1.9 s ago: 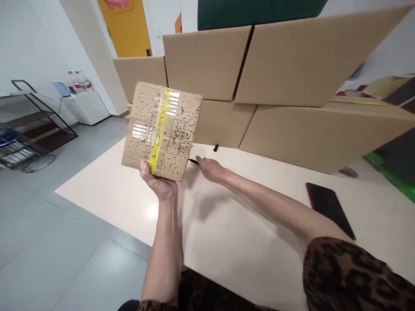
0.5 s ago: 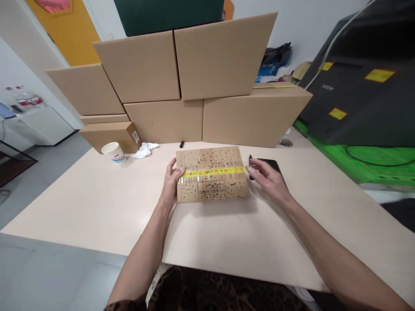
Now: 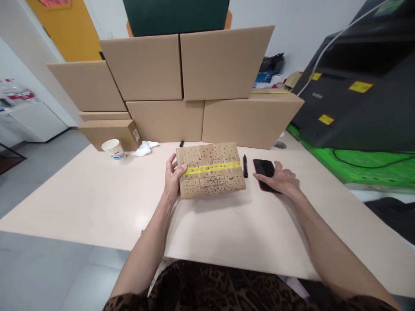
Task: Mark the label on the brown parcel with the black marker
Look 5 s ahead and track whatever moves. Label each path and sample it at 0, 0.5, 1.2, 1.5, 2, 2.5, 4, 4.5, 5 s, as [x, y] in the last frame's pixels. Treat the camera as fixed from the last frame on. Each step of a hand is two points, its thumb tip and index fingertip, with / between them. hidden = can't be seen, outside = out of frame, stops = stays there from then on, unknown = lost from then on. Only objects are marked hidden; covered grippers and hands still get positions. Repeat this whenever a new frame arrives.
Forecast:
brown parcel with yellow tape: [211, 170] [210, 169] [200, 165] [209, 161] [206, 158] [207, 158] [204, 165] stops
black smartphone with red edge: [267, 175] [254, 180] [219, 194] [198, 196] [195, 192] [195, 193] hidden [272, 175] [257, 168]

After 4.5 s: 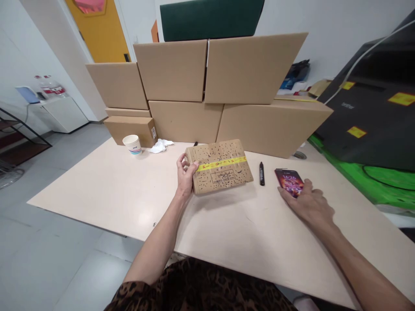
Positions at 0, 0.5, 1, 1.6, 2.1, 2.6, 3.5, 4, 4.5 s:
brown parcel with yellow tape: [219, 166] [220, 166] [215, 164] [207, 161] [223, 171] [231, 182] [229, 184] [229, 172] [230, 174]
black smartphone with red edge: [292, 184] [275, 175] [268, 169] [279, 178] stops
left hand: [197, 162]/[185, 155] [197, 161]/[185, 155] [193, 159]/[181, 155] [188, 157]/[175, 155] [196, 163]/[190, 150] [186, 156]/[199, 154] [194, 156]/[200, 162] [198, 162]/[193, 147] [193, 159]/[200, 152]
right hand: [282, 183]/[306, 181] [266, 178]/[283, 175] [256, 174]/[256, 167] [244, 172]/[244, 176] [255, 167]/[237, 165] [273, 167]/[250, 160] [264, 169]/[248, 161] [266, 171]/[253, 159] [268, 169]/[255, 159]

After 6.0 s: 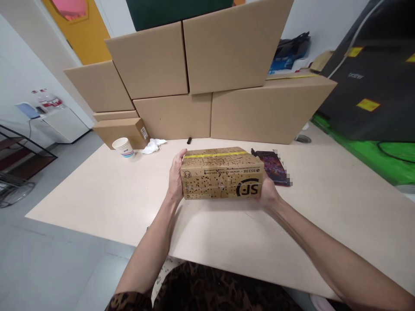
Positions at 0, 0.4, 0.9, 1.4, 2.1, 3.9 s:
brown parcel with yellow tape: [222, 175] [230, 163] [224, 161] [220, 166] [219, 152] [210, 154]
left hand: [178, 154]/[188, 153] [187, 153]/[201, 158] [193, 165]/[190, 152] [189, 159]/[187, 152] [189, 161]/[189, 155] [194, 166]/[182, 151]
right hand: [256, 160]/[238, 155] [268, 159]/[256, 149] [260, 156]/[244, 151] [260, 161]/[246, 149] [263, 153]/[247, 149] [235, 177]/[234, 153]

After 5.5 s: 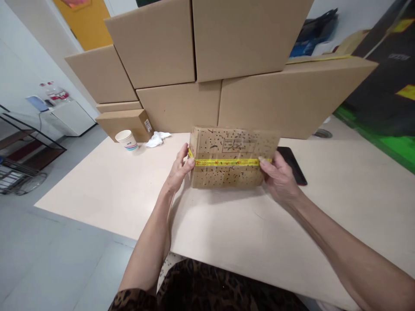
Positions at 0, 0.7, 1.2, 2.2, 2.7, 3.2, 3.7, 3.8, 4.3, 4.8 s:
brown parcel with yellow tape: [232, 159] [229, 158] [227, 149] [218, 151] [237, 157] [239, 165] [237, 168] [236, 168] [228, 165] [219, 155]
left hand: [193, 158]/[192, 142] [200, 163]/[193, 140] [196, 156]/[198, 151] [185, 149]/[188, 142] [197, 159]/[198, 139] [188, 160]/[196, 141] [193, 166]/[200, 146] [188, 149]/[201, 149] [193, 149]/[196, 154] [180, 152]/[167, 134]
right hand: [259, 159]/[258, 148] [260, 157]/[256, 148] [269, 153]/[262, 144] [278, 153]/[264, 141] [287, 151]/[259, 139] [300, 150]/[262, 143] [286, 151]/[272, 139] [279, 150]/[272, 141] [277, 153]/[273, 146] [263, 158]/[255, 150]

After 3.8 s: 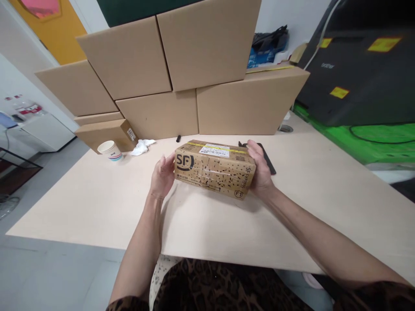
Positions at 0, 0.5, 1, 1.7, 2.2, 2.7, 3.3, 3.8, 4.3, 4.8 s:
brown parcel with yellow tape: [215, 168] [208, 165] [198, 157] [191, 150] [181, 151] [182, 153] [184, 153] [188, 152] stops
black marker: [241, 144] [241, 144] [241, 144] [241, 144] [241, 144] [235, 152] [230, 144] hidden hidden hidden
left hand: [169, 155]/[182, 153] [175, 154]/[180, 159] [162, 159]/[149, 142] [183, 160]/[180, 148] [165, 152]/[170, 147] [167, 153]/[171, 151] [169, 155]/[170, 152] [173, 155]/[167, 150] [174, 155]/[170, 150] [178, 156]/[170, 150]
right hand: [247, 148]/[244, 141] [246, 151]/[243, 145] [235, 156]/[229, 149] [228, 164]/[224, 156] [247, 151]/[242, 151] [241, 158]/[239, 164] [245, 141]/[248, 134] [242, 152]/[237, 165] [219, 167]/[230, 169] [212, 162]/[218, 163]

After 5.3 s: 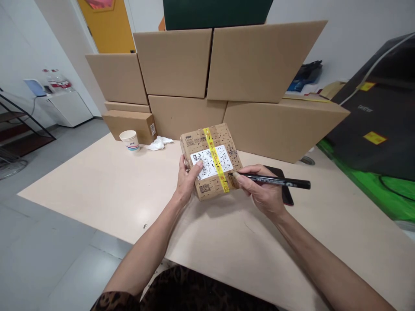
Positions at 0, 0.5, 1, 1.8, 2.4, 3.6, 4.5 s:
black marker: [270, 181] [266, 187] [261, 187] [266, 188] [268, 191] [266, 190] [270, 188]
right hand: [235, 176]/[239, 174] [232, 177]/[238, 183] [230, 179]/[235, 184] [235, 180]/[239, 188] [235, 184]/[242, 194] [231, 186]/[238, 195] [236, 181]/[242, 190]

